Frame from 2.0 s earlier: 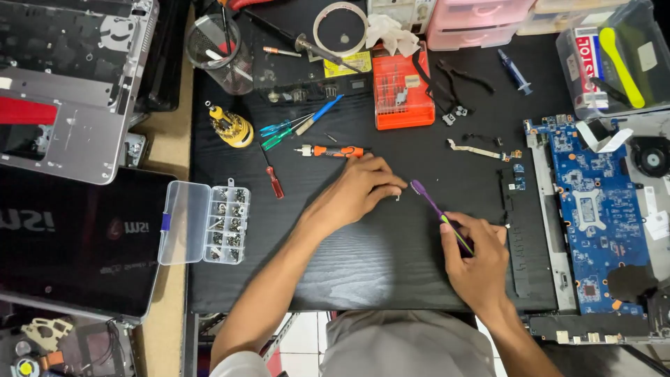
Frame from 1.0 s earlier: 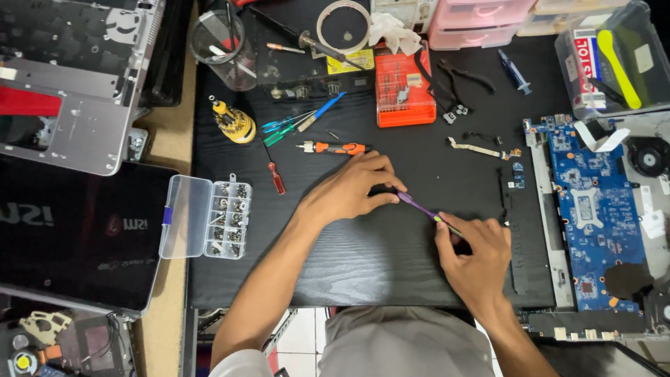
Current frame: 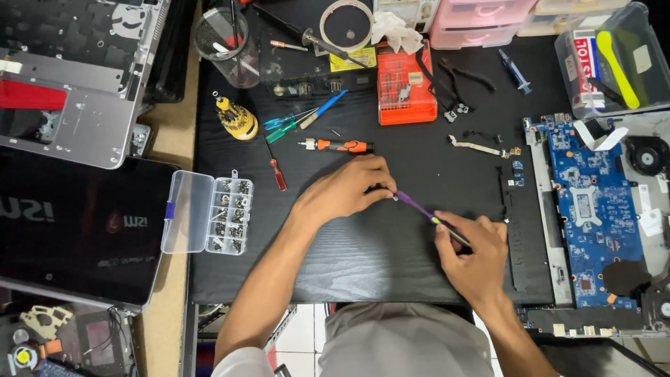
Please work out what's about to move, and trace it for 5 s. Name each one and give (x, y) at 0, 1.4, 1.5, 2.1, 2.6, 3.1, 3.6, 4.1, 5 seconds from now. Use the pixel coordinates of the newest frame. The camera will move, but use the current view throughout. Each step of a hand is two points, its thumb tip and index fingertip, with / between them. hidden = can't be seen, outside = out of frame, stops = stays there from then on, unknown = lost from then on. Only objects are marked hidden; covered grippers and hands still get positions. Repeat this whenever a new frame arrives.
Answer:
small narrow metal bracket: (395, 197) (399, 192) (399, 190) (404, 187) stops

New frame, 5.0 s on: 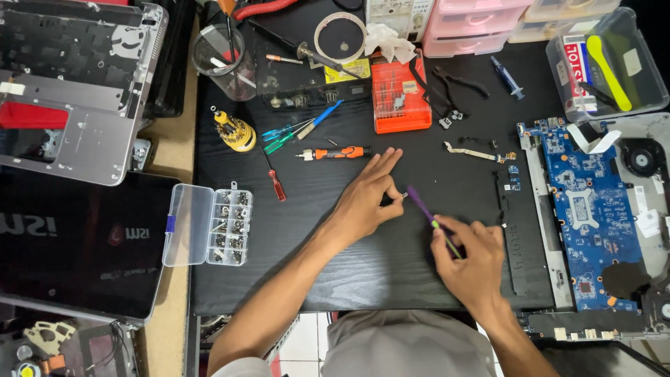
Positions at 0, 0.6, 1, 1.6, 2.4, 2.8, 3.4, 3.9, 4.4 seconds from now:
left hand: (399, 202)/(394, 199) (399, 201)/(393, 199) (399, 201)/(394, 199) (401, 203)/(394, 200) (397, 196)/(402, 185) (403, 208)/(402, 193) (400, 203)/(398, 201) stops
right hand: (437, 232)/(434, 221) (437, 233)/(434, 221) (438, 234)/(434, 223) (435, 233)/(437, 240) (450, 230)/(450, 231) (437, 235)/(438, 235) (441, 231)/(443, 234) (436, 235)/(441, 242) (447, 231)/(452, 240)

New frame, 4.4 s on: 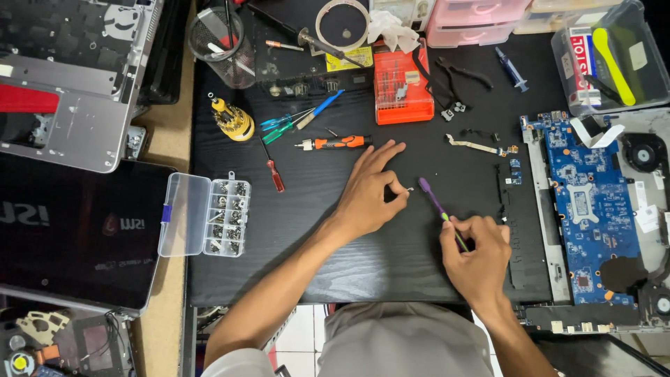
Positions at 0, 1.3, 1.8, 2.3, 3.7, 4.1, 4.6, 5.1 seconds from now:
purple toothbrush: (443, 214) (433, 216) (442, 211) (434, 216) (433, 213) (469, 211) (461, 224) (463, 215)
small narrow metal bracket: (409, 190) hidden (416, 187) (412, 183) (411, 182) (433, 203) (438, 218) (433, 209)
left hand: (406, 196)/(402, 195) (405, 188)/(402, 188) (411, 187)/(408, 188) (410, 182)/(409, 184) (410, 181)/(408, 183) (425, 203)/(430, 206) (435, 222)/(435, 220) (429, 203)/(428, 206)
right hand: (447, 224)/(452, 233) (437, 226)/(443, 233) (446, 222)/(451, 228) (438, 226)/(444, 231) (436, 224)/(444, 231) (480, 224)/(473, 212) (442, 222)/(443, 219) (467, 222)/(447, 218)

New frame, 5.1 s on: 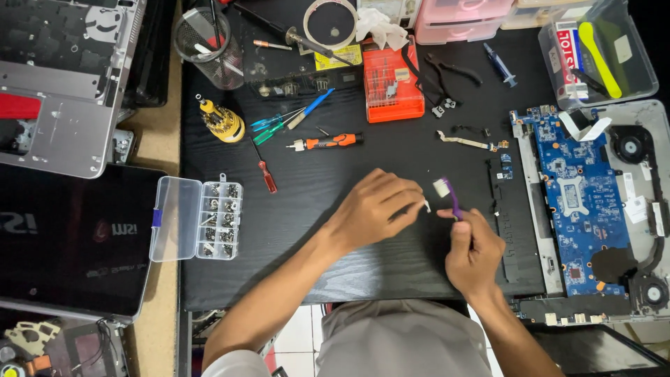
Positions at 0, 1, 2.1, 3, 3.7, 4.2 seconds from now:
purple toothbrush: (456, 212) (435, 212) (436, 217) (448, 203) stops
small narrow metal bracket: (426, 206) (404, 185) (406, 192) (408, 189) (429, 210) (414, 195)
left hand: (422, 200)/(420, 203) (400, 175)/(395, 191) (406, 189)/(397, 195) (403, 190)/(403, 190) (428, 216)/(425, 206) (410, 199)/(408, 196)
right hand: (460, 219)/(440, 215) (438, 218)/(437, 213) (440, 222)/(436, 219) (452, 210)/(444, 206) (431, 218)/(434, 209) (454, 213)/(446, 207)

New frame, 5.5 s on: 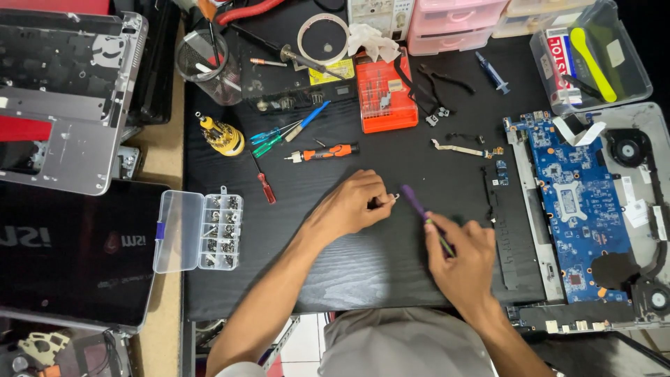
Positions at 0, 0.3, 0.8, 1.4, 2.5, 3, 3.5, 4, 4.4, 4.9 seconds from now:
purple toothbrush: (427, 220) (425, 220) (424, 221) (448, 212) (443, 218) (452, 217) (433, 216) (418, 221) (431, 218) (417, 220)
small narrow metal bracket: (396, 196) (397, 196) (396, 198) (410, 174) (452, 128) stops
small square metal bracket: (443, 112) (443, 112) (443, 112) (443, 112) (443, 112) (443, 112) (443, 112) (409, 168) (385, 208) (388, 203)
left hand: (392, 199)/(373, 208) (392, 200)/(373, 208) (391, 201)/(377, 209) (404, 180)/(397, 186) (439, 110)/(434, 115) (448, 122)/(437, 126) (382, 216)/(385, 189) (384, 217)/(378, 206) stops
right hand: (428, 228)/(429, 216) (428, 228)/(427, 218) (427, 228)/(426, 218) (453, 231)/(450, 217) (446, 231)/(447, 216) (455, 230)/(454, 216) (442, 224)/(436, 218) (436, 224)/(419, 218) (442, 220)/(432, 212) (422, 227)/(418, 219)

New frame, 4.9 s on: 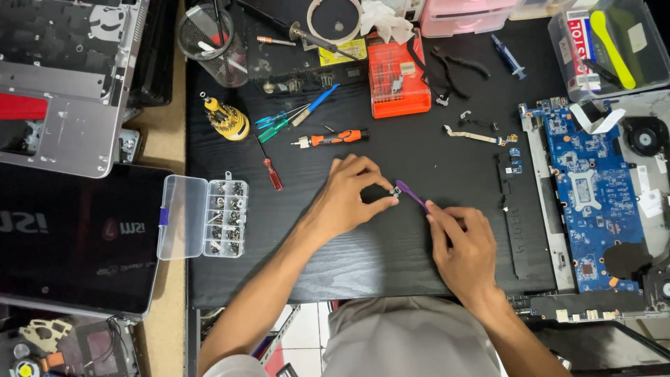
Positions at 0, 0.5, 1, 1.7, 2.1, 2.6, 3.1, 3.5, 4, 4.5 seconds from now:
purple toothbrush: (427, 208) (424, 212) (417, 220) (418, 218) (412, 218) (415, 221) (414, 226) (428, 213) (427, 214) (421, 215)
left hand: (393, 202)/(388, 191) (395, 195)/(383, 199) (395, 194)/(386, 199) (394, 197)/(379, 203) (393, 198)/(379, 204) (393, 199)/(379, 204) (393, 200)/(384, 201) stops
right hand: (432, 215)/(428, 207) (428, 221)/(426, 209) (422, 229)/(417, 216) (424, 228)/(419, 216) (414, 223)/(411, 215) (421, 229)/(415, 219) (420, 237)/(414, 230) (431, 223)/(426, 209) (432, 222)/(426, 209) (426, 226)/(421, 216)

